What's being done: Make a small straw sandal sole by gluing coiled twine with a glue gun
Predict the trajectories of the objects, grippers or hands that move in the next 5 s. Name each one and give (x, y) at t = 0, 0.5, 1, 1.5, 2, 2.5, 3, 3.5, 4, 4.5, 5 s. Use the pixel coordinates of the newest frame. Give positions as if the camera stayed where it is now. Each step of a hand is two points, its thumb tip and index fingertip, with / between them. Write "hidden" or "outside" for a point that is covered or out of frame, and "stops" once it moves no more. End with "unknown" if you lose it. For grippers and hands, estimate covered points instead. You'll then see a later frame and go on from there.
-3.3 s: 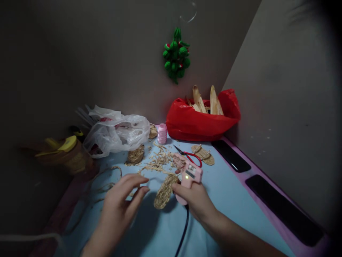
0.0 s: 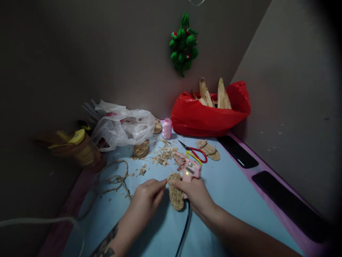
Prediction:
oval coiled straw twine sole: (176, 192) (176, 192) (177, 190) (177, 190) (178, 188) (178, 187) (179, 186) (179, 185) (179, 183) (180, 181) (181, 179)
pink hot glue gun: (190, 172) (189, 171) (191, 171) (191, 170) (192, 170) (194, 169) (196, 169) (198, 167) (198, 167) (199, 166) (200, 164)
left hand: (163, 188)/(171, 184) (164, 188)/(171, 188) (166, 190)/(172, 187) (166, 191)/(172, 190) (164, 193)/(175, 188) (164, 194)/(174, 189) (166, 194)/(175, 195) (167, 196)/(175, 191) (167, 194)/(174, 190) (168, 196)/(176, 190) (168, 195)/(173, 189)
right hand: (172, 179)/(175, 164) (172, 179)/(175, 165) (173, 178)/(177, 168) (174, 178)/(177, 170) (174, 177)/(177, 170) (176, 175)/(179, 169) (177, 174)/(179, 170) (178, 173)/(181, 168) (179, 170)/(182, 166) (180, 169)/(183, 167) (181, 167)/(183, 163)

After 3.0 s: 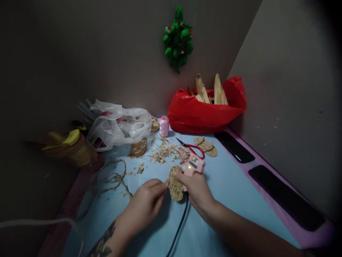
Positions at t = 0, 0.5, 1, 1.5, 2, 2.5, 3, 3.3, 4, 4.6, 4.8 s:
oval coiled straw twine sole: (176, 183) (176, 182) (176, 180) (177, 178) (178, 176) (178, 174) (178, 175) (178, 174) (176, 173) (156, 163) (157, 163)
pink hot glue gun: (192, 166) (194, 164) (195, 164) (195, 163) (197, 161) (198, 161) (197, 162) (198, 163) (201, 165) (203, 163) (204, 163)
left hand: (163, 192)/(172, 192) (164, 193)/(172, 188) (164, 192)/(171, 187) (165, 193)/(173, 188) (165, 192)/(171, 186) (164, 191)/(171, 186) (163, 192)/(170, 188) (165, 193)/(172, 189) (172, 187)/(173, 185) (153, 175)/(150, 176) (153, 176)/(150, 179)
right hand: (173, 171)/(176, 168) (175, 170)/(177, 166) (175, 168)/(179, 163) (176, 167)/(179, 164) (178, 165)/(180, 160) (179, 164)/(180, 159) (179, 164)/(180, 160) (178, 164)/(180, 162) (181, 163)/(180, 164) (183, 168)/(186, 166) (184, 167)/(185, 167)

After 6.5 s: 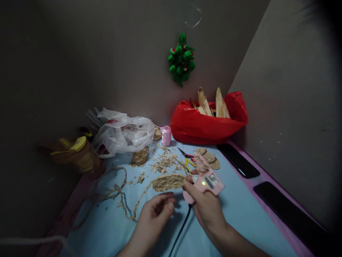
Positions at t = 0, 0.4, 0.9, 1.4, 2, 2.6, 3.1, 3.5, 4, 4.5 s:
oval coiled straw twine sole: (169, 183) (137, 172) (160, 191) (162, 196) (165, 205) (166, 206) (166, 207) (166, 207) (172, 200) (170, 202)
pink hot glue gun: (207, 182) (177, 194) (172, 222) stops
left hand: (177, 206)/(176, 202) (133, 176)/(136, 179) (156, 184)/(153, 197) (164, 191)/(165, 198) (170, 197)/(169, 202) (171, 199)/(172, 204) (172, 199)/(171, 205) (172, 199)/(170, 205) (167, 192)/(163, 201) (165, 192)/(162, 200)
right hand: (185, 181)/(188, 178) (168, 205)/(166, 189) (180, 192)/(175, 180) (173, 204)/(167, 190) (170, 195)/(173, 202) (171, 197)/(174, 203) (171, 198)/(174, 203) (170, 198)/(174, 203) (176, 188)/(180, 194) (173, 191)/(177, 198)

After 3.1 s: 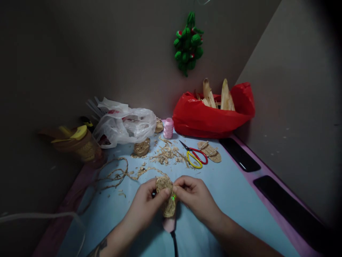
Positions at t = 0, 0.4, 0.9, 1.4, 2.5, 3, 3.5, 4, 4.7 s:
oval coiled straw twine sole: (167, 196) (166, 196) (172, 189) (170, 191) (158, 187) (161, 183) (171, 190) (184, 180) (178, 184)
left hand: (173, 189)/(172, 194) (173, 189)/(171, 194) (168, 182)/(164, 190) (166, 181)/(163, 190) (163, 179)/(162, 181) (164, 179)/(159, 183) (175, 190)/(170, 190) (188, 189)/(184, 193) (172, 183)/(168, 189)
right hand: (171, 188)/(174, 193) (171, 188)/(174, 192) (177, 178)/(181, 184) (174, 181)/(178, 188) (169, 202)/(162, 183) (165, 204)/(168, 174) (175, 196)/(175, 177) (184, 184)/(182, 167) (174, 188)/(178, 174)

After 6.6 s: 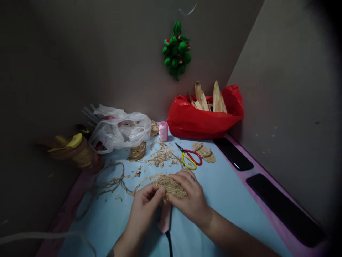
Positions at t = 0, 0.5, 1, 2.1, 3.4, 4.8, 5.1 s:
oval coiled straw twine sole: (172, 186) (168, 183) (167, 185) (164, 190) (158, 181) (145, 129) (145, 129)
left hand: (167, 189)/(166, 196) (164, 186)/(162, 195) (165, 187)/(162, 200) (166, 190)/(166, 196) (158, 179)/(154, 192) (142, 130)/(141, 139) (140, 130)/(140, 138)
right hand: (170, 190)/(169, 179) (169, 189)/(168, 175) (169, 189)/(167, 177) (170, 190)/(164, 179) (165, 198)/(171, 167) (163, 127)/(155, 128) (189, 108)/(194, 108)

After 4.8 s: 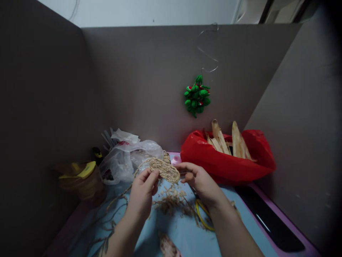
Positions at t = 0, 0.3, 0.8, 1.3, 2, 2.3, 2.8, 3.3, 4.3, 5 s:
oval coiled straw twine sole: (164, 170) (163, 169) (165, 172) (171, 178) (170, 183) (173, 178) (174, 181) (170, 181) (173, 182) (189, 175)
left hand: (160, 170)/(157, 179) (158, 170)/(155, 178) (161, 172)/(156, 182) (167, 178)/(162, 187) (166, 186)/(166, 191) (168, 186)/(170, 187) (164, 185)/(166, 177) (162, 184)/(165, 182) (166, 183)/(167, 177) (151, 169)/(148, 160)
right hand: (187, 177)/(173, 168) (217, 156)/(220, 154) (198, 164)/(200, 165) (194, 167)/(190, 169) (176, 183)/(174, 175) (176, 181)/(177, 180) (177, 183)/(175, 184) (177, 183)/(175, 183) (176, 183)/(172, 175) (185, 169)/(187, 167)

